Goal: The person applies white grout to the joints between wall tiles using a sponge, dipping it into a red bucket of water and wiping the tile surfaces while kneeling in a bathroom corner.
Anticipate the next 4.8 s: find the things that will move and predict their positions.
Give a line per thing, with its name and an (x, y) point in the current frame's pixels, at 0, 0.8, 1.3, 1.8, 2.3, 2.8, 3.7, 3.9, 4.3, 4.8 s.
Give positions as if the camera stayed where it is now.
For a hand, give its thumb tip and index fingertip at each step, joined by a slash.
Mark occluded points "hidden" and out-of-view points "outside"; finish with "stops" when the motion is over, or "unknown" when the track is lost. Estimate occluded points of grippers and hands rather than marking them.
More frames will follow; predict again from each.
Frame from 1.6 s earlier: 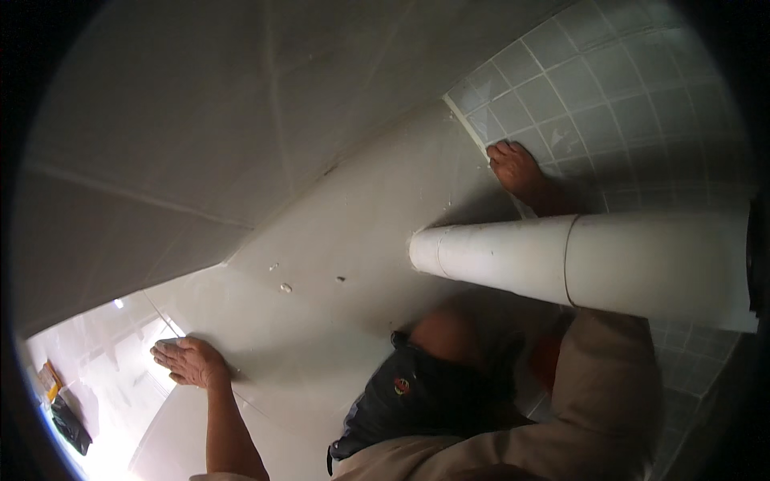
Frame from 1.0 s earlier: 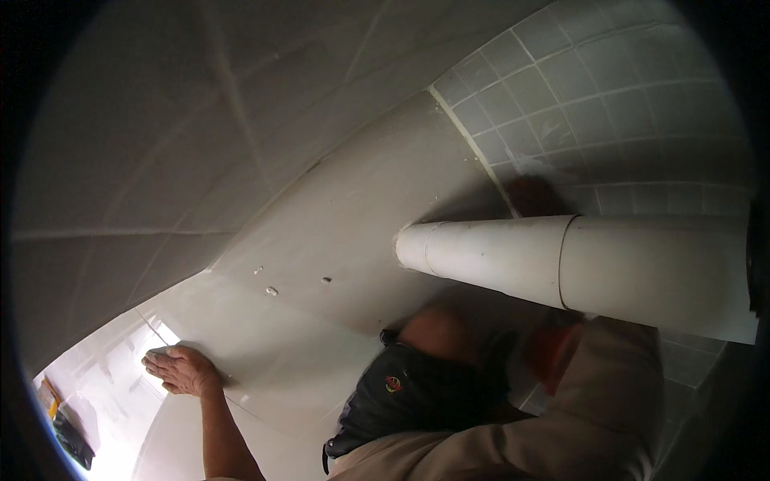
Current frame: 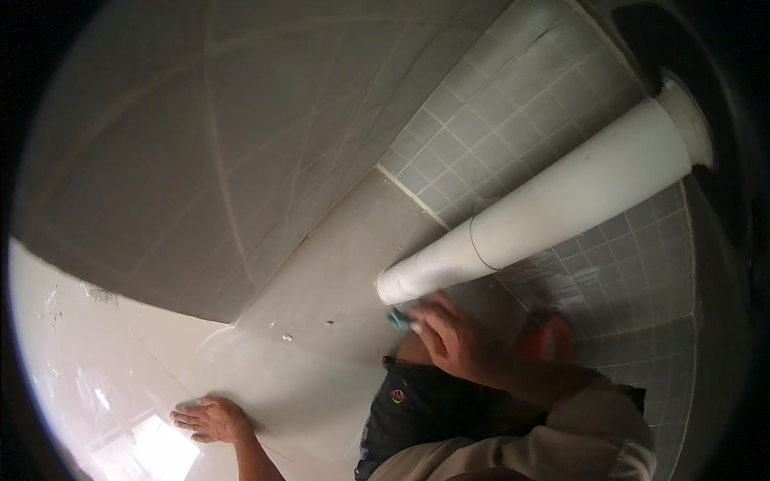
teal sponge: (398, 319) outside (129, 105) (271, 192) (398, 76) (307, 240) (251, 288) (324, 167) (249, 159) (427, 76)
right hand: (425, 321)/(420, 305) outside (212, 82)/outside (297, 181)/(294, 158) (394, 75)/(413, 52) (297, 244)/(300, 240) (263, 274)/(269, 269) (299, 197)/(309, 193) (225, 227)/(227, 216) (421, 82)/(433, 71)

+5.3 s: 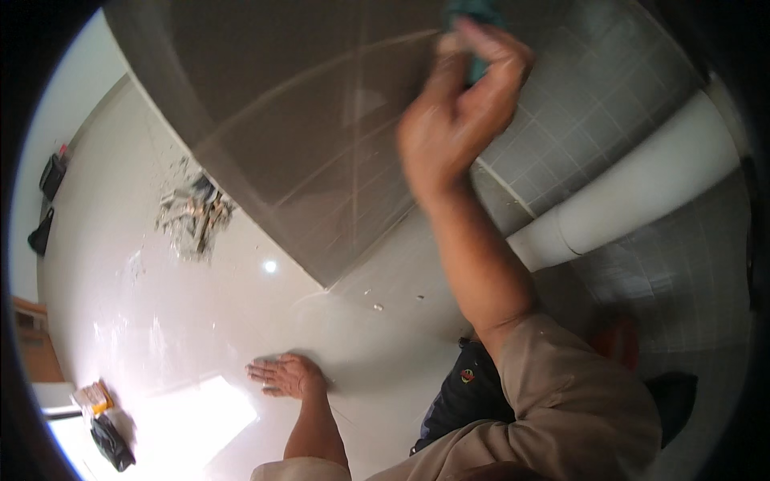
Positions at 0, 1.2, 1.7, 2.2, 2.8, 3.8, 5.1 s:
teal sponge: (474, 24) (343, 237) (445, 180) hidden hidden outside (378, 221)
right hand: (437, 77)/(443, 54) (345, 250)/(340, 242) (453, 175)/(459, 171) (460, 141)/(466, 140) (468, 111)/(474, 103) outside (369, 229)/(375, 215)

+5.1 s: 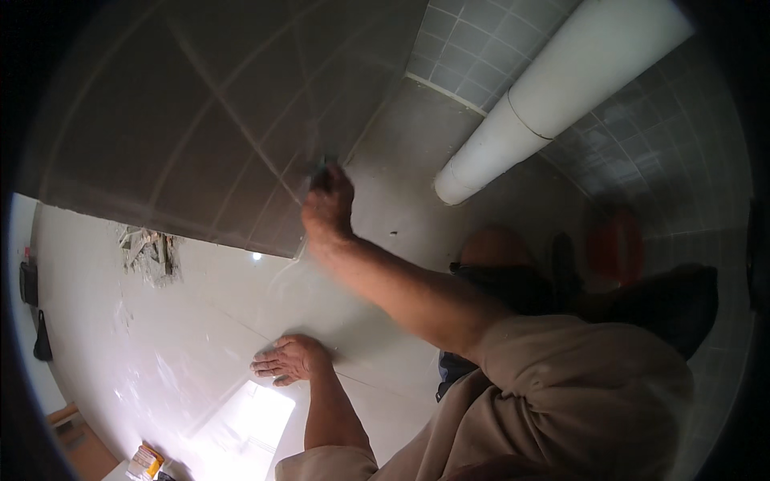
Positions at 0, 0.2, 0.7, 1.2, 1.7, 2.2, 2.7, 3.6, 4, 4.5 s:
teal sponge: (322, 170) (292, 136) (405, 98) (353, 274) (442, 171) (492, 114) (460, 104) (402, 96) (417, 103) (440, 112)
right hand: (316, 181)/(318, 165) (300, 181)/(293, 149) (400, 105)/(402, 103) (366, 269)/(361, 267) (565, 181)/(569, 179) (486, 128)/(486, 122) (459, 109)/(458, 103) (417, 92)/(411, 89) (427, 118)/(409, 114) (455, 120)/(441, 116)

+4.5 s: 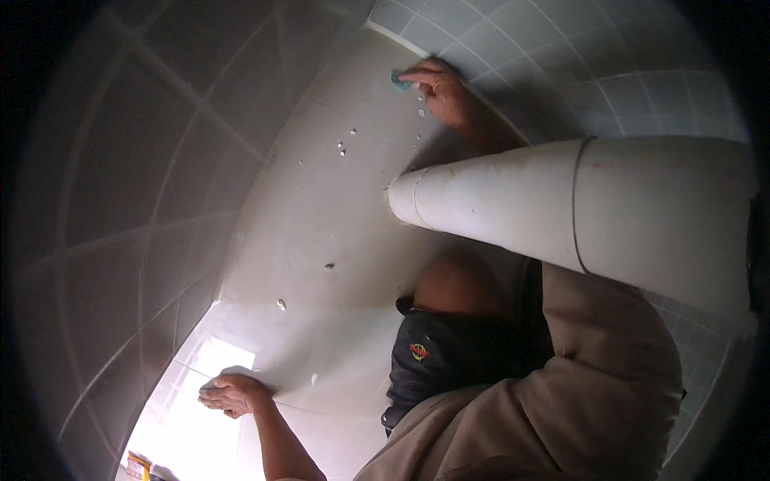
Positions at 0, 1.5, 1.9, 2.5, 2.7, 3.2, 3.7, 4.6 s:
teal sponge: (401, 81) (306, 151) (254, 243) (272, 283) (323, 180) (321, 224) (514, 273) (573, 259)
left hand: (214, 383)/(201, 397) (217, 374)/(203, 387) (217, 368)/(201, 382) (223, 403)/(204, 406) (216, 383)/(202, 396) (217, 378)/(202, 393) (212, 363)/(198, 378) (210, 355)/(206, 371)
right hand: (422, 92)/(402, 86) (322, 159)/(306, 151) (278, 250)/(256, 248) (287, 277)/(283, 269) (326, 192)/(324, 177) (329, 243)/(318, 234) (522, 290)/(516, 257) (584, 240)/(583, 241)

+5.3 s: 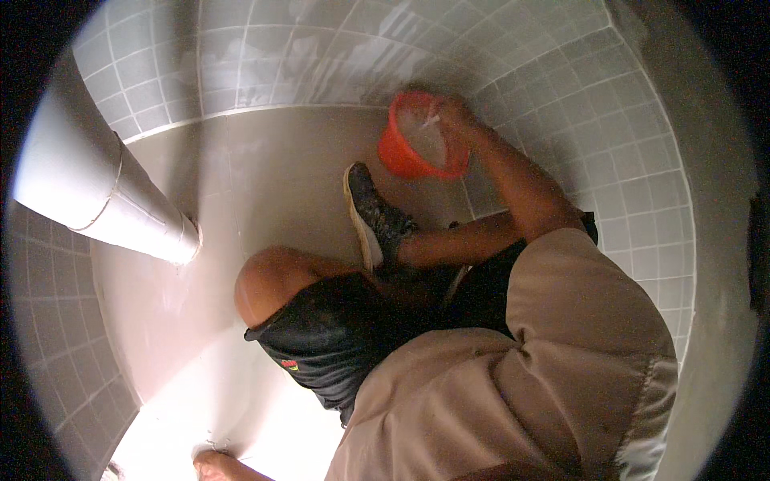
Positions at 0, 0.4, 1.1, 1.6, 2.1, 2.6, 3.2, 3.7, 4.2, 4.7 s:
teal sponge: hidden hidden hidden outside (432, 13) outside outside (297, 76) (435, 116) (384, 200)
left hand: (198, 468)/(205, 480) (201, 471)/outside (200, 473)/outside (203, 473)/outside (199, 467)/(205, 478) (201, 470)/outside (203, 462)/(205, 472) (206, 476)/outside (199, 468)/outside outside
right hand: (429, 100)/(433, 98) (430, 115)/(432, 113) (173, 22)/(165, 14) outside (440, 29)/(430, 18) outside outside (304, 78)/(300, 74) (464, 99)/(470, 92) (506, 68)/(508, 56)

